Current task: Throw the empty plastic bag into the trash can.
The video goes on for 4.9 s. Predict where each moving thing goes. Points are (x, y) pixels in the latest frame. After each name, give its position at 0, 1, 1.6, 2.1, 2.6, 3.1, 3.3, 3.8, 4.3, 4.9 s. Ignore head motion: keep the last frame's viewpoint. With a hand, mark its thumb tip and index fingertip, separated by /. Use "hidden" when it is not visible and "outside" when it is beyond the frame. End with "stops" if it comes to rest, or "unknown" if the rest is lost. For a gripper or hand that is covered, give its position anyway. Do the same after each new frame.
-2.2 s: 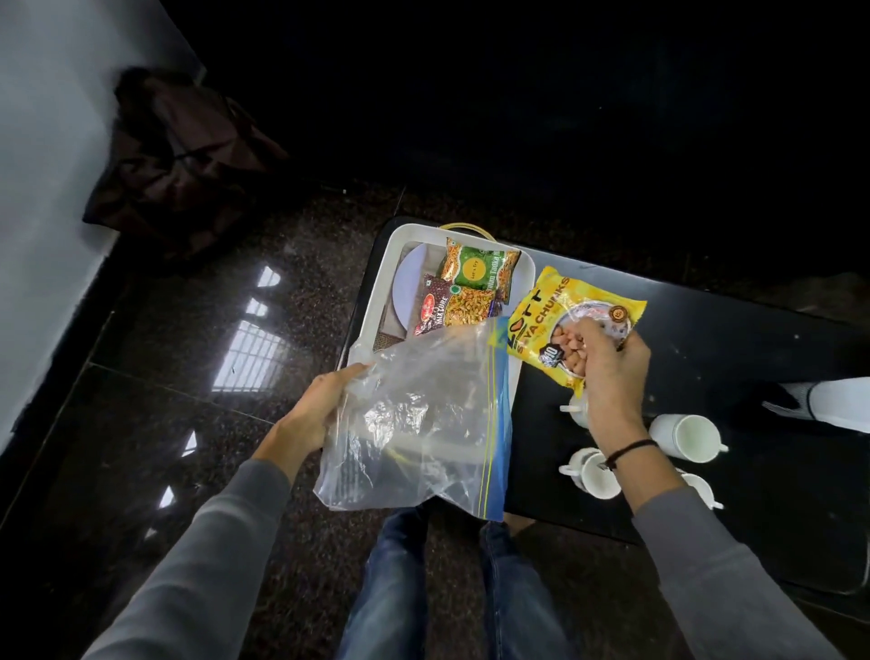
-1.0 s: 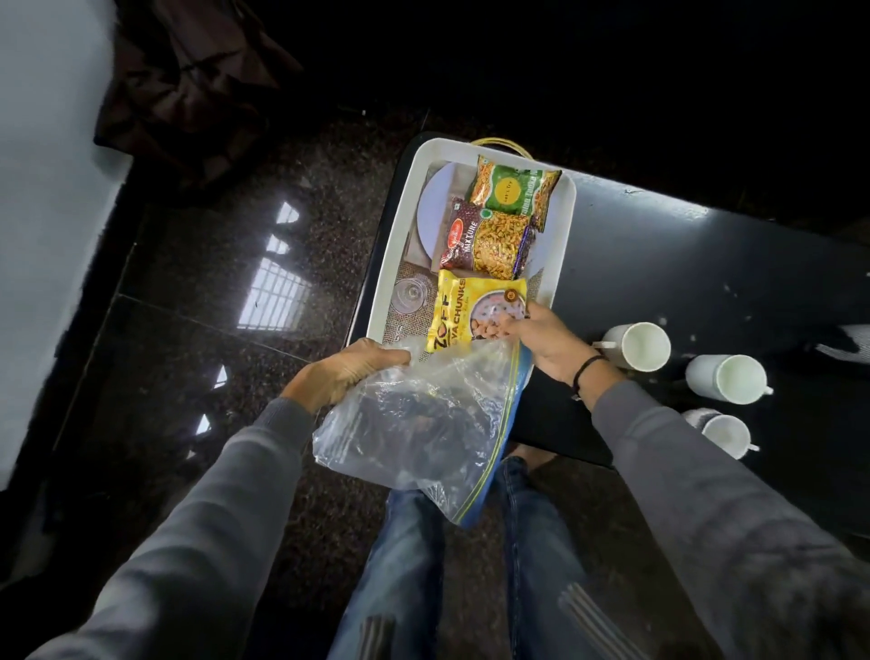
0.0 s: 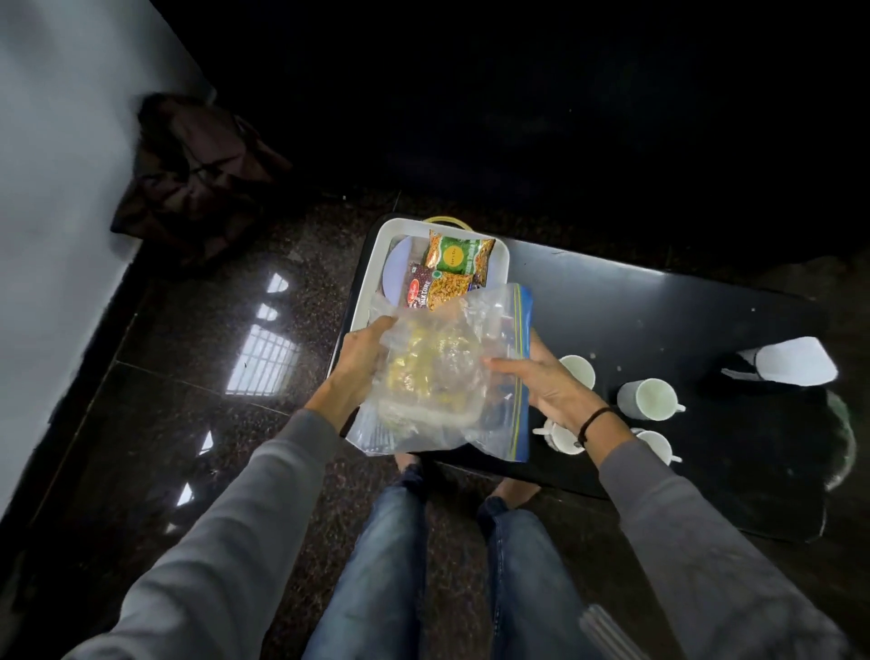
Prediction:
clear zip bag with blue seal: (442, 372) (590, 364) (641, 329) (675, 349) (817, 401) (824, 473) (850, 488) (809, 447) (777, 435) (777, 435)
left hand: (397, 319)/(400, 339) (623, 358)/(638, 363) (782, 370)/(748, 310) (769, 385)/(782, 337) outside outside outside outside/(860, 428) (866, 457)/(853, 431) (840, 449)/(830, 411)
right hand: (481, 364)/(492, 325) (650, 394)/(660, 347) (756, 330)/(744, 327) (782, 310)/(782, 326) outside outside outside outside outside (834, 436)/(837, 436)

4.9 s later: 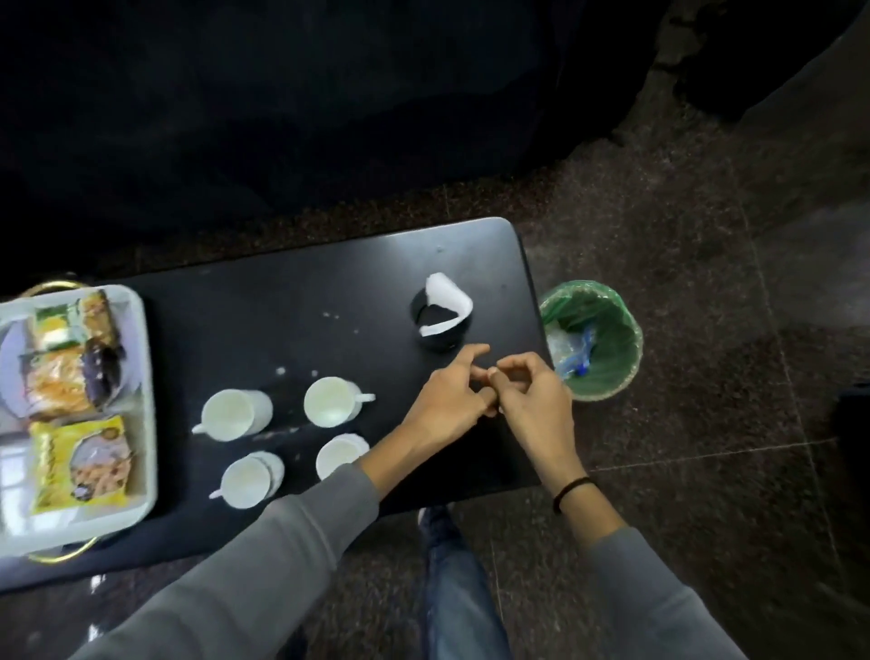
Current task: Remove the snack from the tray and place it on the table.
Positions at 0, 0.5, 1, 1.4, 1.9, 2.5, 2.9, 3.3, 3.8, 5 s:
yellow soya chunks packet: (82, 464) (82, 464) (82, 464) (78, 467) (35, 452) (39, 386) (107, 340) (151, 324) (204, 318) (201, 312)
left hand: (494, 389)/(490, 345) (197, 424)/(195, 378) (38, 413)/(29, 384) (39, 421)/(16, 429) outside/(13, 429) (29, 355)/(57, 352) (59, 322)/(96, 315) (141, 346)/(133, 319) (187, 354)/(171, 330) (40, 391)/(18, 396)
right hand: (495, 373)/(499, 371) (210, 404)/(212, 398) (68, 379)/(77, 377) (86, 439)/(113, 416) (57, 425)/(82, 406) (9, 424)/(31, 384) (81, 340)/(119, 328) (142, 323)/(172, 311) (211, 304)/(241, 295) (58, 378)/(97, 354)

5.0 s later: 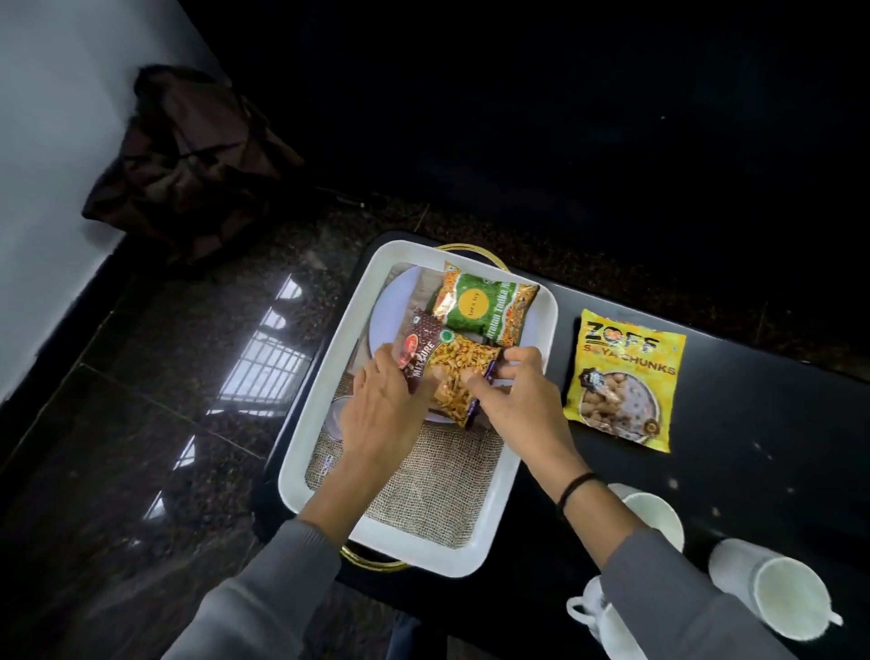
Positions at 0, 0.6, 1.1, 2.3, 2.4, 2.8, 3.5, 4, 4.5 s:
maroon mixture snack packet: (446, 367) (466, 363) (606, 394) (703, 409) (706, 407) (724, 409) stops
green snack packet: (484, 306) (484, 306) (484, 306) (484, 306) (484, 306) (484, 306) (468, 309) (549, 314) (724, 401)
left hand: (441, 368)/(397, 352) (457, 370)/(446, 338) (609, 409)/(567, 363) (692, 413)/(689, 387) (678, 407)/(676, 382) (531, 351)/(504, 315) (444, 294)/(432, 290) (559, 310)/(546, 301) (752, 376)/(721, 398)
right hand: (466, 366)/(500, 354) (472, 396)/(494, 372) (622, 410)/(609, 399) (746, 408)/(772, 403) (731, 400)/(752, 392) (568, 337)/(580, 334) (482, 338)/(497, 323) (551, 338)/(550, 329) (753, 385)/(710, 398)

